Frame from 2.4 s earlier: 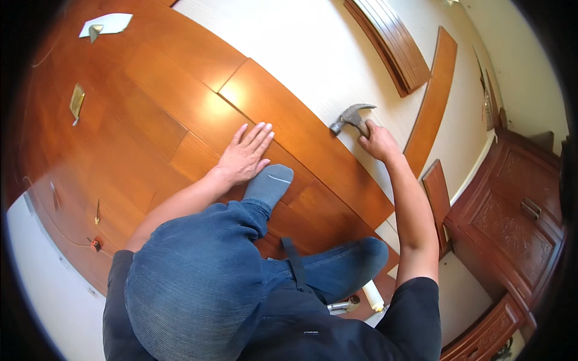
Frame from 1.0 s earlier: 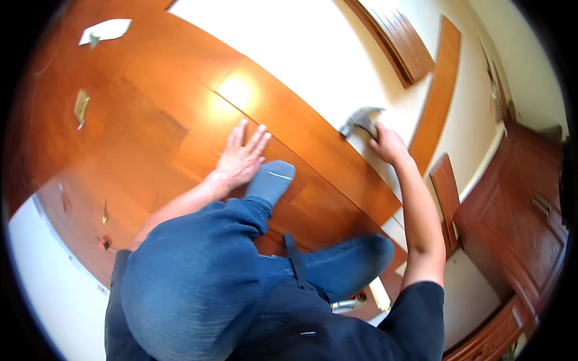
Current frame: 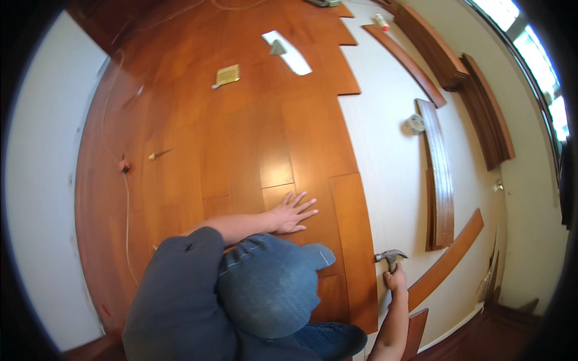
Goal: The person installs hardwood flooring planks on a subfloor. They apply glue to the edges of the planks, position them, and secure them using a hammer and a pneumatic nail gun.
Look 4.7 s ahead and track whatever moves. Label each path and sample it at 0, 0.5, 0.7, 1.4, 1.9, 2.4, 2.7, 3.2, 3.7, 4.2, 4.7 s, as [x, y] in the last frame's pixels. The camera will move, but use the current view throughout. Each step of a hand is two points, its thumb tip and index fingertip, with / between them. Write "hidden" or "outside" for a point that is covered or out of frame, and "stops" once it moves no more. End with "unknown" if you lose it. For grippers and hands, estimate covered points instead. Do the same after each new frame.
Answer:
claw hammer with wooden handle: [392, 264] [390, 269] [397, 284] [397, 284] [397, 284] [397, 284] [387, 271] [414, 256] [429, 259] [416, 260] [420, 242]
small square wooden offcut: hidden [380, 356] [380, 356] [380, 356] [376, 354] [388, 260] [387, 219] [381, 230] [384, 231] [383, 229] [379, 233]
stack of long grooved planks: [437, 173] [437, 173] [437, 173] [437, 173] [437, 173] [437, 173] [437, 173] [437, 173] [437, 173] [454, 216] [468, 206]
left hand: [305, 228]/[316, 210] [288, 218]/[300, 208] [291, 212]/[304, 203] [346, 214]/[344, 214] [324, 247]/[324, 244] [401, 249]/[397, 241] [395, 210]/[397, 197] [383, 222]/[395, 209] [370, 247]/[383, 238] [430, 209]/[431, 201] [358, 263]/[372, 250]
right hand: [387, 273]/[395, 266] [392, 288]/[401, 285] [373, 331]/[382, 330] outside [376, 360]/outside [390, 279]/[389, 279] [383, 281]/[390, 278] [410, 260]/[411, 261] [425, 257]/[427, 258] [412, 265]/[415, 265] [418, 250]/[421, 244]

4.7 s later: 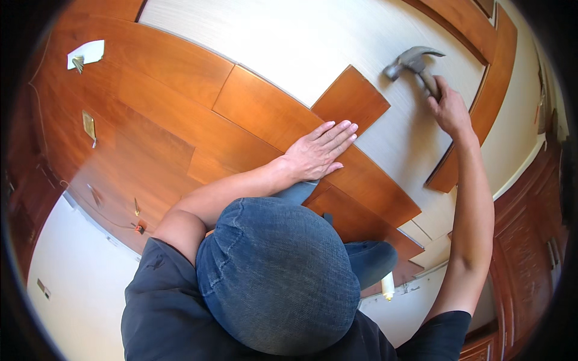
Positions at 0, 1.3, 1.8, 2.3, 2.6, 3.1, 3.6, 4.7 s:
claw hammer with wooden handle: [430, 83] [420, 88] [428, 103] [448, 127] [432, 114] [444, 133] [441, 119] [441, 124]
small square wooden offcut: [351, 102] [355, 101] [356, 103] [389, 142] [389, 141] [390, 143] [389, 138] [389, 138]
left hand: [343, 166]/[354, 135] [344, 163]/[357, 136] [337, 131]/[344, 100] [375, 144]/[388, 106] [375, 144]/[392, 109] [376, 147]/[392, 109] [373, 144]/[386, 109] [351, 138]/[365, 117]
right hand: [431, 97]/[433, 83] [429, 103]/[432, 90] [430, 118]/[435, 107] [446, 142]/[450, 137] [446, 144]/[451, 138] [447, 145]/[451, 139] [443, 141]/[447, 130] [443, 143]/[450, 133]

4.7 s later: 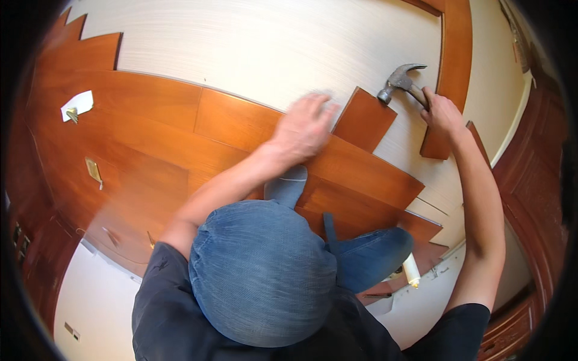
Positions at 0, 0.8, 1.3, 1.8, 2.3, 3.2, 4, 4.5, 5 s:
claw hammer with wooden handle: [416, 92] [399, 45] [325, 25] [325, 26] [347, 31] stops
small square wooden offcut: [364, 119] [263, 67] [260, 69] [257, 72] [262, 70] [262, 70] [259, 66] [254, 25] [254, 25]
silver pneumatic nail gun: hidden hidden hidden hidden [385, 294] [381, 270] [399, 281] [389, 202] [260, 87]
left hand: [328, 129]/[334, 105] [288, 85]/[285, 46] unknown
right hand: [425, 111]/[429, 99] [406, 60]/[407, 48] [340, 34]/[339, 22] [341, 40]/[340, 27] [410, 180]/[415, 170] [379, 256]/[383, 266] [387, 284]/[405, 275] [378, 244]/[392, 217] [255, 101]/[269, 96]

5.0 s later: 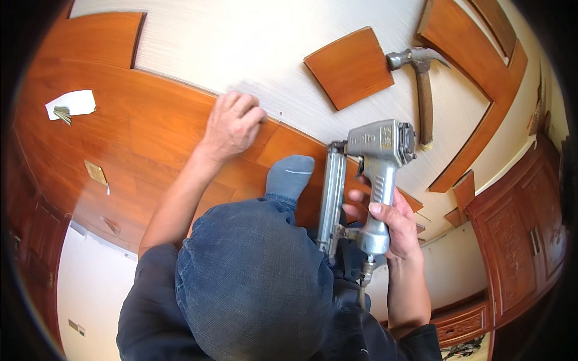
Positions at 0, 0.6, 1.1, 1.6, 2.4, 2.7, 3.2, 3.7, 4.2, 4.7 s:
silver pneumatic nail gun: [368, 180] [342, 155] [362, 165] [384, 185] [405, 198] [414, 202] [420, 232] [386, 268] [390, 264] [418, 242]
left hand: [259, 118]/[265, 112] [288, 137]/[280, 125] [286, 136]/[275, 121] [287, 132]/[285, 128] [340, 155]/[343, 158] [337, 151]/[342, 154] [339, 139]/[344, 139] [330, 140]/[337, 118] [419, 175]/[427, 172] [420, 173]/[429, 169]
right hand: [372, 205]/[365, 176] [347, 171]/[337, 147] [362, 173]/[350, 157] [387, 192]/[378, 177] [406, 209]/[400, 196] [418, 209]/[410, 198] [415, 237]/[415, 220] [379, 266]/[383, 248] [379, 267]/[376, 261] [420, 256]/[417, 250]

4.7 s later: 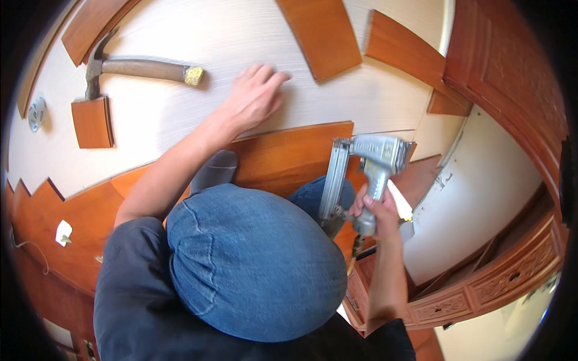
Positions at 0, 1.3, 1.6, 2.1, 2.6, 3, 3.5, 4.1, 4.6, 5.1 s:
small square wooden offcut: [92, 123] [92, 123] [92, 123] [92, 123] [92, 123] [90, 131] [90, 132] [131, 249] hidden hidden
silver pneumatic nail gun: [366, 176] [357, 117] [368, 119] [286, 121] [345, 165] [354, 239] [331, 233] [319, 228] [326, 231] [326, 231]
long hardwood plank: [321, 32] [321, 32] [321, 32] [321, 32] [321, 32] [321, 32] [321, 32] [321, 32] [321, 32] outside
left hand: [276, 93]/[284, 78] [205, 146]/[209, 140] [206, 146]/[209, 140] [209, 146]/[210, 141] [211, 144]/[211, 141] [143, 115]/[131, 104] [113, 135]/[75, 132] [136, 238]/[127, 252] [122, 209]/[108, 211] [95, 113]/[85, 87]
right hand: [366, 199]/[365, 191] [369, 145]/[359, 131] [376, 146]/[368, 128] [302, 156]/[297, 136] [346, 186]/[350, 157] [348, 237]/[361, 219] [320, 211]/[326, 200] [311, 222]/[313, 218] [322, 119]/[345, 96] [285, 20]/outside

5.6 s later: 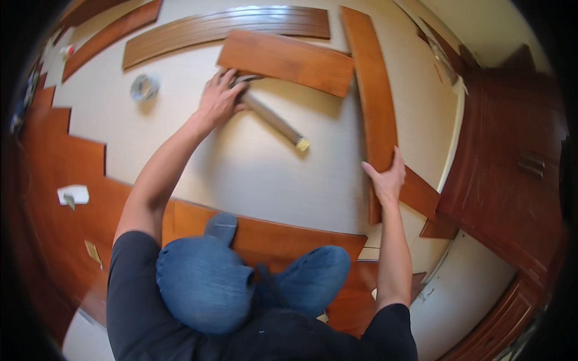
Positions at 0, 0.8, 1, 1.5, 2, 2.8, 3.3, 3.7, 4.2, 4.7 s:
claw hammer with wooden handle: [270, 117] [270, 117] [270, 117] [270, 117] [270, 117] [270, 117] [270, 117] [270, 117] [248, 102] [184, 131]
long hardwood plank: [376, 104] [193, 190] [195, 180] [209, 162] [215, 154] [173, 175] [195, 179] [194, 179] [183, 172] [183, 172]
left hand: [247, 108]/[248, 84] [179, 213]/[180, 210] [144, 189]/[143, 185] [143, 172]/[141, 169] [119, 170]/[117, 168] [171, 171]/[164, 150] [170, 169]/[160, 145] [171, 180]/[160, 158] [173, 207]/[160, 186] [178, 204]/[162, 182]
right hand: [366, 166]/[398, 149] [283, 229]/[282, 195] [283, 218]/[279, 185] [290, 207]/[285, 172] [291, 212]/[284, 179] [237, 211]/[226, 181] [282, 162]/[298, 143] [277, 161]/[293, 143] [260, 113]/[267, 98] [211, 135]/[201, 115]

